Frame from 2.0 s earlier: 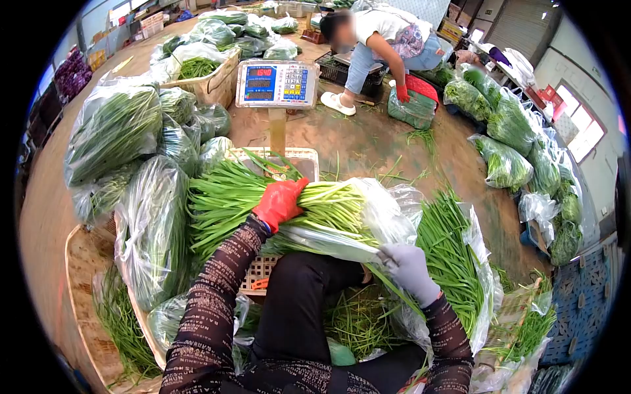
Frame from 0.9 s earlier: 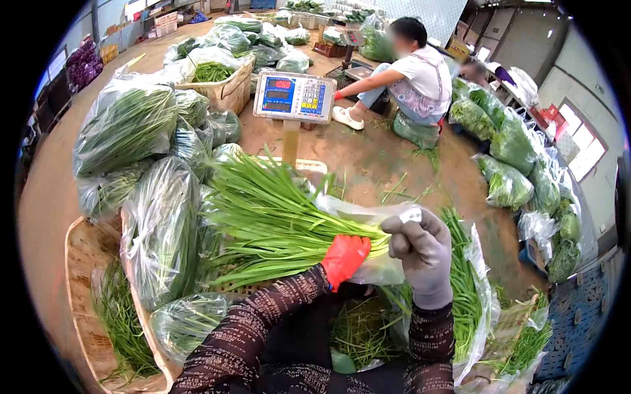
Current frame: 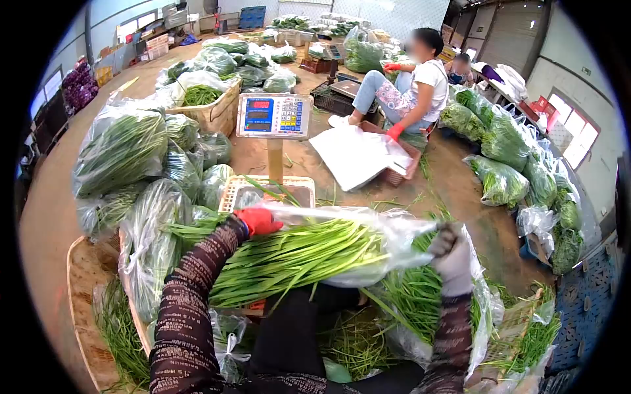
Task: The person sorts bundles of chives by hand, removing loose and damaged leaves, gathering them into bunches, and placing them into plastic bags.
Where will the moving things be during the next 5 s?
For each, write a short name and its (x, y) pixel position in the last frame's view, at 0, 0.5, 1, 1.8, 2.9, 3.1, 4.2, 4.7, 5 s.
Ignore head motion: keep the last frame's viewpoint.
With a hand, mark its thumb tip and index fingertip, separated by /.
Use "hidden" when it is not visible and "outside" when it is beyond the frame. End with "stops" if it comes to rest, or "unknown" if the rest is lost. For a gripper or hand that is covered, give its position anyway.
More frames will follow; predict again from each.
bunch of green chives: (296, 256) (296, 256) (269, 260) (279, 247) (274, 236) (270, 216) (278, 235) (287, 232) (287, 232)
clear plastic bag with handles: (370, 241) (348, 233) (334, 231) (331, 237) (278, 211) (278, 191) (279, 226) (280, 218) (280, 218)
left hand: (281, 226)/(267, 224) (255, 242)/(254, 235) (243, 249)/(258, 238) (198, 233)/(199, 233) (161, 124)/(161, 119) (146, 92)/(143, 87) (162, 221)/(164, 200) (286, 297)/(292, 262) (381, 349)/(396, 336)
right hand: (451, 221)/(443, 226) (405, 222)/(407, 217) (294, 249)/(270, 232) (332, 232)/(335, 226) (392, 160)/(396, 162) (394, 125)/(402, 128) (397, 226)/(393, 211) (378, 323)/(378, 312) (422, 347)/(426, 339)

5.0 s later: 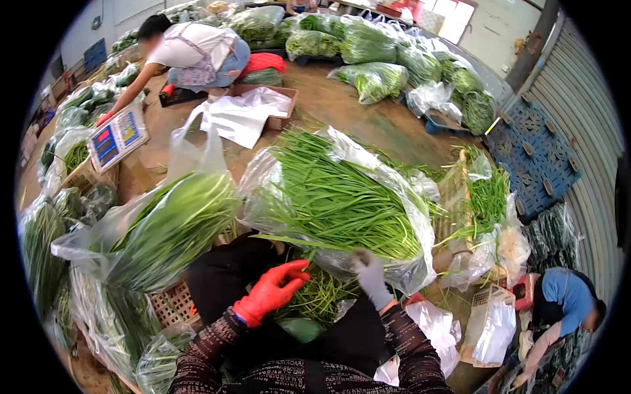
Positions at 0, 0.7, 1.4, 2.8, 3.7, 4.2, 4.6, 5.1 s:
bunch of green chives: hidden hidden (344, 208) (332, 213) (316, 215) (312, 215) (310, 216) (303, 217)
left hand: (299, 284)/(306, 264) (344, 299)/(348, 292) (382, 227)/(379, 220) (318, 267)/(354, 267) (313, 282)/(331, 279) (312, 286)/(322, 284) (318, 291)/(316, 279) (298, 282)/(319, 273)
right hand: (353, 260)/(354, 251) (404, 254)/(419, 227) (400, 253)/(413, 227) (397, 266)/(399, 263) (380, 290)/(381, 289) (329, 294)/(335, 292) (316, 342)/(318, 344) (333, 275)/(337, 256)

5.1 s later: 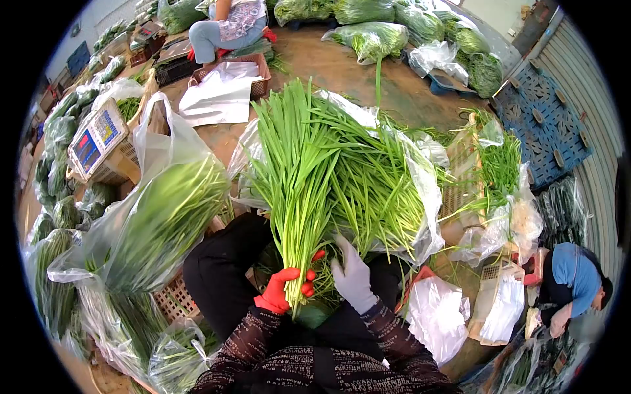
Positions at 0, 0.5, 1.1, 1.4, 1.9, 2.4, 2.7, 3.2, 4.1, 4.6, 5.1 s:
loose chive leaves: hidden hidden hidden hidden (355, 282) (375, 266) (521, 244) hidden hidden hidden hidden
left hand: (294, 273)/(318, 258) (314, 279)/(323, 270) (318, 273)/(321, 264) (318, 272)/(318, 262) (319, 269)/(318, 260) (294, 266)/(326, 257) (290, 261)/(323, 257) (293, 265)/(319, 261) (314, 271)/(324, 263) (304, 269)/(325, 265) (318, 285)/(322, 267)
right hand: (333, 260)/(337, 239) (315, 296)/(318, 295) (301, 319)/(299, 306) (316, 321)/(311, 323) (365, 300)/(355, 301) (369, 263)/(372, 248) (511, 232)/(529, 221) (325, 274)/(333, 272) (306, 257)/(332, 229) (345, 247)/(356, 233) (338, 254)/(352, 233)

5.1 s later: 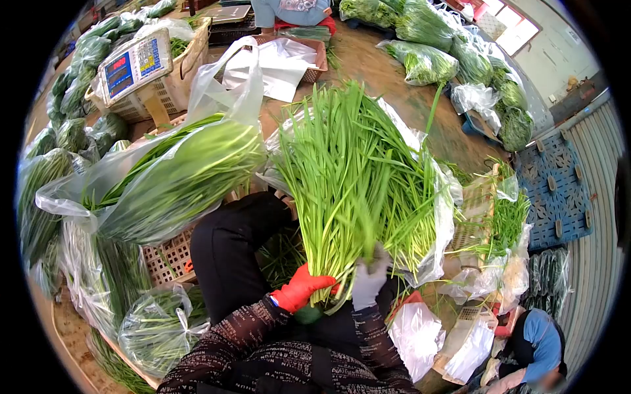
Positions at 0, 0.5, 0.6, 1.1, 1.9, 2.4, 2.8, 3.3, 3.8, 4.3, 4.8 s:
left hand: (332, 284)/(339, 267) (324, 273)/(338, 270) (324, 273)/(338, 271) (334, 281)/(340, 267) (335, 281)/(342, 269) (332, 280)/(340, 266) (330, 284)/(343, 267) (327, 277)/(340, 262) (325, 281)/(337, 266) (326, 284)/(334, 266) (327, 289)/(335, 271)
right hand: (358, 259)/(375, 243) (355, 259)/(363, 246) (351, 256)/(361, 243) (334, 262)/(349, 256) (351, 258)/(347, 252) (481, 303)/(477, 290) (350, 294)/(360, 281) (365, 261)/(371, 252) (345, 259)/(363, 249) (333, 266)/(343, 260) (329, 262)/(339, 262)

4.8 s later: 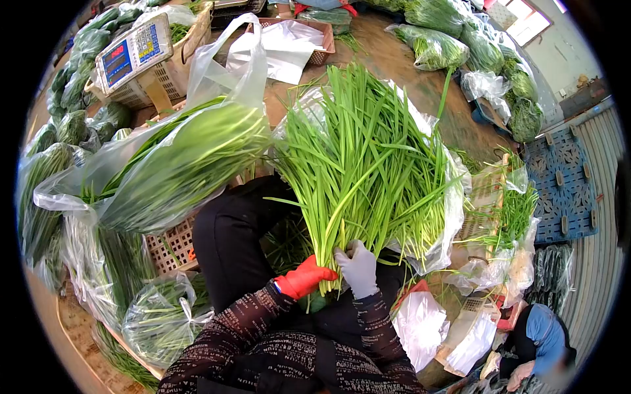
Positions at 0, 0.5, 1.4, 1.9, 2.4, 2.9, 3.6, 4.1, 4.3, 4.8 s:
bunch of green chives: (335, 183) (335, 184) (333, 185) (332, 181) (338, 193) (420, 192) (455, 243) (423, 191) (379, 193) (404, 203)
left hand: (334, 278)/(342, 258) (334, 271)/(341, 253) (334, 260)/(338, 252) (328, 257)/(339, 248) (334, 268)/(332, 237) (358, 263)/(361, 227) (344, 274)/(347, 261) (360, 239)/(370, 240) (374, 270)/(370, 236) (362, 299)/(374, 235)
right hand: (337, 250)/(347, 250) (345, 255)/(350, 251) (422, 289)/(438, 279) (360, 296)/(370, 285) (322, 264)/(334, 237) (363, 249)/(349, 236) (456, 287)/(438, 270) (371, 270)/(362, 258) (359, 270)/(348, 260) (381, 272)/(364, 257)

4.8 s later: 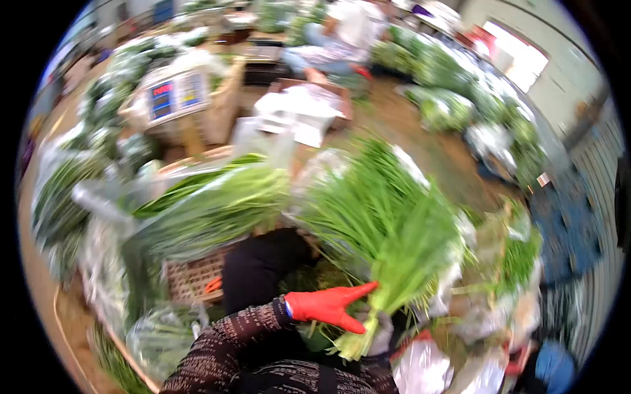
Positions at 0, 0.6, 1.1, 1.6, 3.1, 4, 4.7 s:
bunch of green chives: (209, 207) (209, 207) (209, 207) (193, 227) (203, 220) stops
clear plastic bag with handles: (202, 204) (196, 212) (188, 205) (189, 210) (198, 198) stops
bunch of green chives: (404, 256) outside (180, 206) (189, 192) (222, 198) stops
small bunch of green chives: hidden hidden hidden hidden (383, 254) (394, 247) (364, 242)
left hand: (360, 333)/(374, 281) (150, 183)/(149, 182) (122, 206)/(116, 186) (104, 234)/(100, 229) (391, 306)/(390, 293) (390, 296)/(394, 301) (366, 296)/(370, 304)
right hand: (380, 314)/(366, 302) (228, 83)/(232, 70) (251, 210)/(248, 195) (253, 150)/(263, 139) (408, 301)/(422, 289) (370, 344)/(371, 335) (387, 306)/(384, 308)

